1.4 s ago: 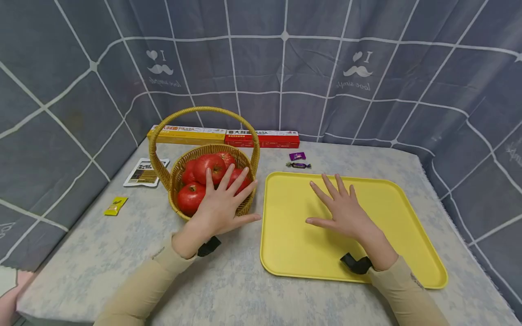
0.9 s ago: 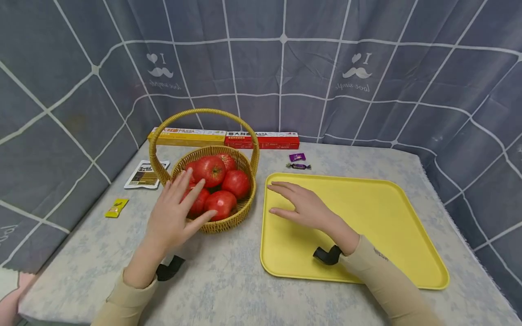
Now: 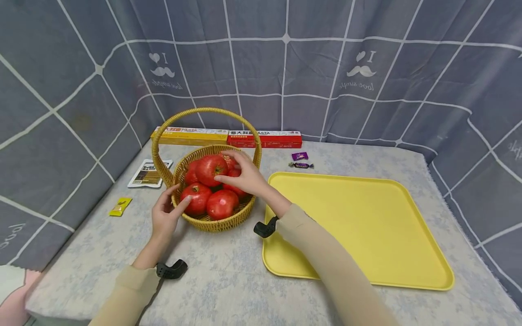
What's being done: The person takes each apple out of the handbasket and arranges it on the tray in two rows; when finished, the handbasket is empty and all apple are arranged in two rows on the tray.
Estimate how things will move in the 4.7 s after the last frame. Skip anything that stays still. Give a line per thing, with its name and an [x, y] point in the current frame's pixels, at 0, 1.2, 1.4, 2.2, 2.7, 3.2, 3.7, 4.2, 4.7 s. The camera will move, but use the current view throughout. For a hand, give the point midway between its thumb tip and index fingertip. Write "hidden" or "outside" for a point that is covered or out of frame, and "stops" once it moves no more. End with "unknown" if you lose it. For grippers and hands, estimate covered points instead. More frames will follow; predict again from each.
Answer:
red apple: [212, 169] [222, 171] [237, 172] [288, 168] [287, 176] [286, 179] stops
right hand: [215, 165] [214, 168] [233, 169] [287, 161] [284, 170] [284, 173] [289, 150] [248, 165] [222, 192]

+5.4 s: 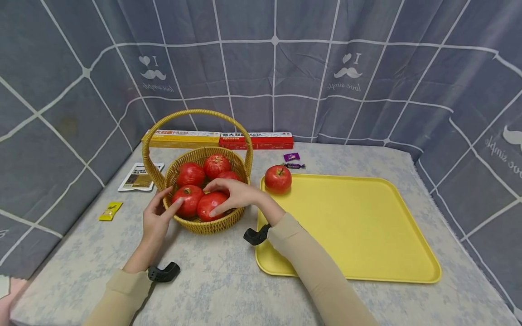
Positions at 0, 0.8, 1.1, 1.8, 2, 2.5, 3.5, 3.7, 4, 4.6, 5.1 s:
red apple: [214, 206] [219, 194] [262, 168] [331, 169] [334, 173] [338, 181] [329, 180] stops
right hand: [205, 203] [218, 188] [263, 165] [330, 160] [331, 163] [331, 170] [326, 167] [329, 161] [316, 148] [236, 171] [218, 175]

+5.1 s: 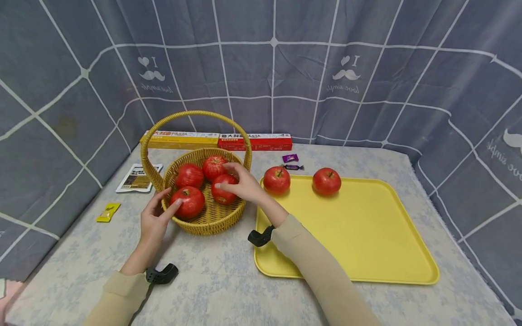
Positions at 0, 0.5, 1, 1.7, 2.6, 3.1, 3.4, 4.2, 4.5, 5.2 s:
red apple: [226, 189] [224, 192] [222, 187] [319, 149] [369, 176] [376, 180] stops
right hand: [217, 176] [214, 189] [218, 180] [322, 144] [367, 165] [373, 172] [376, 174] [366, 144] [317, 147] [226, 190]

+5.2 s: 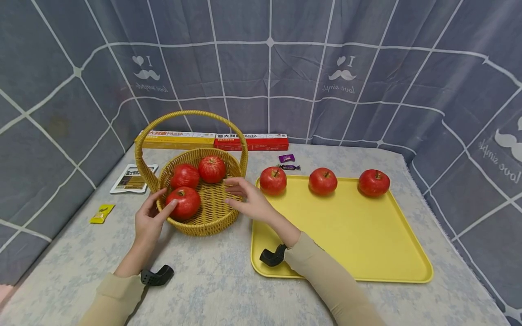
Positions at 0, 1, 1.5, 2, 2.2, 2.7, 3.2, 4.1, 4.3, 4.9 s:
red apple: [184, 203] [183, 204] [185, 205] [199, 208] [204, 200] [245, 209] [269, 227] [265, 240] stops
right hand: [222, 191] [181, 198] [183, 203] [196, 207] [202, 200] [246, 207] [270, 226] [216, 168] [204, 158] [199, 163]

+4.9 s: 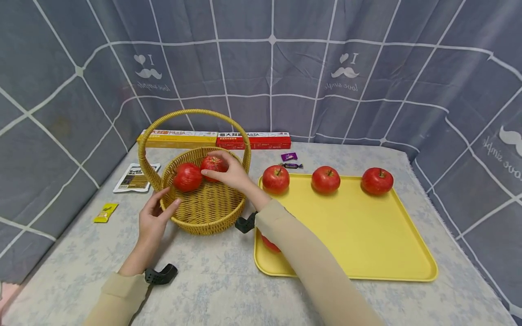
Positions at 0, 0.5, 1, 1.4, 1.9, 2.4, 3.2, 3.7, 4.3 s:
red apple: [188, 177] [188, 177] [188, 189] [186, 190] [187, 201] [197, 209] [285, 190] [333, 213] [339, 228]
right hand: [203, 162] [205, 166] [195, 182] [190, 192] [187, 198] [191, 202] [283, 182] [333, 204] [337, 218]

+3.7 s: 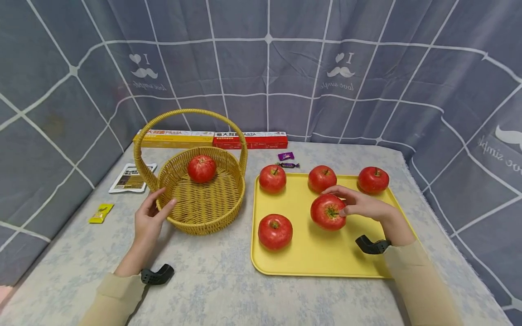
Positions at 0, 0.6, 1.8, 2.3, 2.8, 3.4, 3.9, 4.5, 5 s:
red apple: [329, 212] [335, 226] stops
red apple: [201, 168] [201, 168] [201, 168] [201, 168] [201, 168] [199, 169] [181, 185] [191, 209] [214, 196]
right hand: [329, 203] [334, 217] [308, 151] [233, 132] [193, 149] [193, 159] [177, 173] [176, 199] [209, 193]

